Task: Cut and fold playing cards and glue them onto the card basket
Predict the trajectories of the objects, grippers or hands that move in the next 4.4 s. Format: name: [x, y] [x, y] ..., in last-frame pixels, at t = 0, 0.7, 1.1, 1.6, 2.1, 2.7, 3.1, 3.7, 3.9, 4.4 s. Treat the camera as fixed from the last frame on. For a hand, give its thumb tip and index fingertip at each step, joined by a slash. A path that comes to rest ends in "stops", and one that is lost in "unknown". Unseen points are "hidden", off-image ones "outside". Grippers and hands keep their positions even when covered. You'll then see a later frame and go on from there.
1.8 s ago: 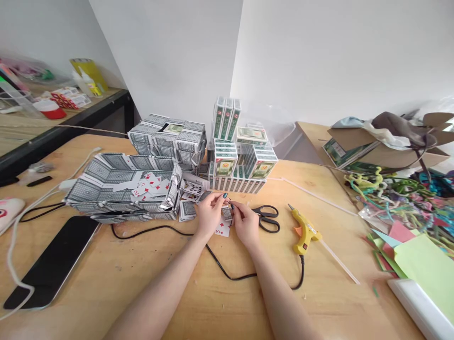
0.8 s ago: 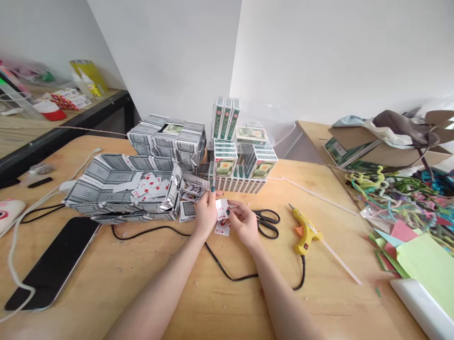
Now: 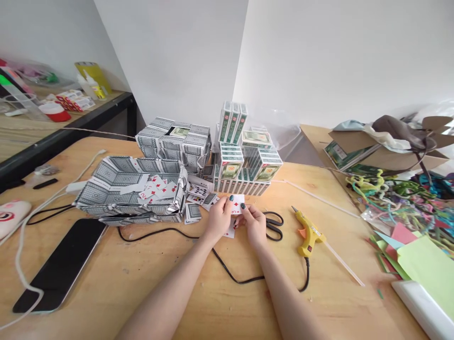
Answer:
black-handled scissors: [271, 225] [260, 219] [258, 232] [270, 248] [263, 233] [252, 246] [252, 244] [248, 239] stops
half playing card with red pips: [237, 204] [234, 197] [232, 197] [232, 197] [225, 193] [231, 195] [237, 201] [240, 204] stops
left hand: [231, 200]/[231, 210] [232, 203]/[231, 209] [229, 200]/[227, 213] [229, 201]/[227, 212] [222, 196]/[221, 208] [229, 199]/[227, 209] [236, 206]/[232, 215] stops
right hand: [243, 207]/[239, 213] [272, 233]/[268, 221] [267, 244]/[272, 249] [268, 259]/[276, 268] [270, 230]/[258, 244] [257, 250]/[245, 264] [259, 249]/[242, 257] [254, 247]/[237, 257] stops

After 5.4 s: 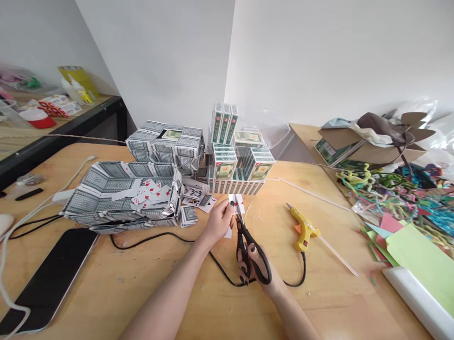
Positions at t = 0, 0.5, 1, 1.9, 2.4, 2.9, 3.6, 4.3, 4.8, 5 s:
black-handled scissors: [245, 238] [244, 239] [244, 239] [245, 238] [245, 239] [245, 240] [245, 240] [245, 239] [254, 235] [255, 233]
left hand: [234, 206]/[229, 215] [230, 204]/[225, 214] [229, 204]/[226, 215] [229, 205]/[226, 214] [228, 203]/[225, 213] [228, 203]/[224, 213] [230, 203]/[230, 210] [231, 203]/[231, 211] [228, 203]/[230, 207] [229, 202]/[234, 206]
right hand: [249, 245]/[238, 259] [245, 248]/[241, 264] [245, 248]/[242, 265] [244, 248]/[244, 264] [245, 249]/[245, 264] [246, 249]/[246, 265] [243, 247]/[245, 264] [243, 246]/[245, 264] [257, 242]/[251, 258] [260, 238]/[252, 254]

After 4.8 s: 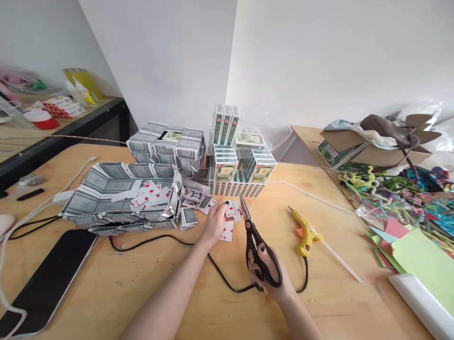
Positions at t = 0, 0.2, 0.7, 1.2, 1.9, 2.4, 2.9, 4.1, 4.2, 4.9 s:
black-handled scissors: [255, 239] [256, 236] [262, 236] [266, 247] [266, 249] [260, 237] [257, 238] [268, 251] stops
half playing card with red pips: [233, 210] [232, 210] [235, 214] [209, 192] hidden hidden hidden hidden hidden hidden
five of diamonds half card: [227, 231] [227, 231] [227, 231] [227, 231] [227, 231] [227, 231] [228, 239] [232, 211] stops
left hand: [229, 205]/[231, 210] [230, 204]/[235, 208] [232, 208]/[228, 219] [202, 189]/[204, 194] [160, 180]/[158, 159] [221, 234]/[228, 223] [226, 228]/[226, 230] [232, 217]/[237, 202] stops
right hand: [258, 246]/[251, 262] [261, 242]/[252, 259] [261, 237]/[253, 246] [262, 236]/[252, 246] [255, 239]/[251, 247] [261, 239]/[263, 233] [262, 237]/[259, 233] [231, 221]/[236, 208] [231, 221]/[235, 208] [232, 221]/[234, 216]

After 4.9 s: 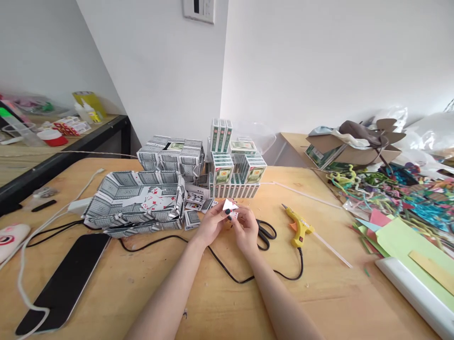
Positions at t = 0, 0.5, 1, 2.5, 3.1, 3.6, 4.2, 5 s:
right hand: [232, 218]/[233, 213] [231, 217]/[234, 212] [227, 217]/[223, 214] [227, 216]/[227, 226] [228, 215]/[228, 225] [223, 219]/[224, 223] [228, 218]/[228, 219] [228, 218]/[229, 210]

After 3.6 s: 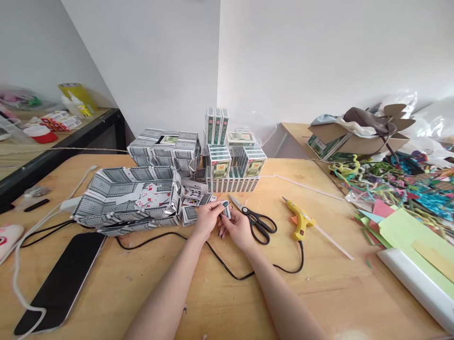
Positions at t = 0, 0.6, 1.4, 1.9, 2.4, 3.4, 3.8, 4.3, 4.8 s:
right hand: [221, 215]/[222, 219] [226, 213]/[226, 215] [226, 213]/[228, 205] [228, 212]/[227, 205] [228, 212]/[229, 210] [227, 213]/[228, 214] [227, 213]/[229, 216] [227, 212]/[227, 216] [225, 213]/[225, 215]

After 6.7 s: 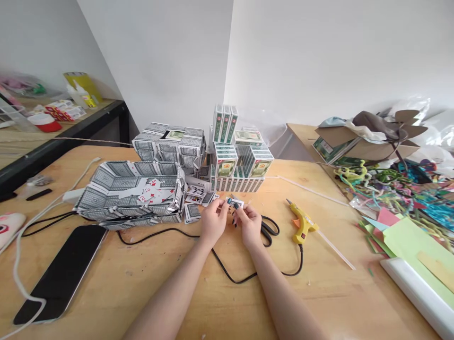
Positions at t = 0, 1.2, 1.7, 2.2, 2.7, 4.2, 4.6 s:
left hand: [229, 204]/[229, 208] [234, 207]/[231, 216] [232, 205]/[232, 213] [233, 206]/[234, 210] [230, 204]/[228, 211] [238, 212]/[237, 214] [237, 219]/[235, 222]
right hand: [238, 206]/[238, 213] [241, 205]/[241, 213] [237, 210]/[236, 215] [232, 211]/[232, 215] [230, 215]/[230, 219] [241, 206]/[240, 211] [245, 204]/[244, 212]

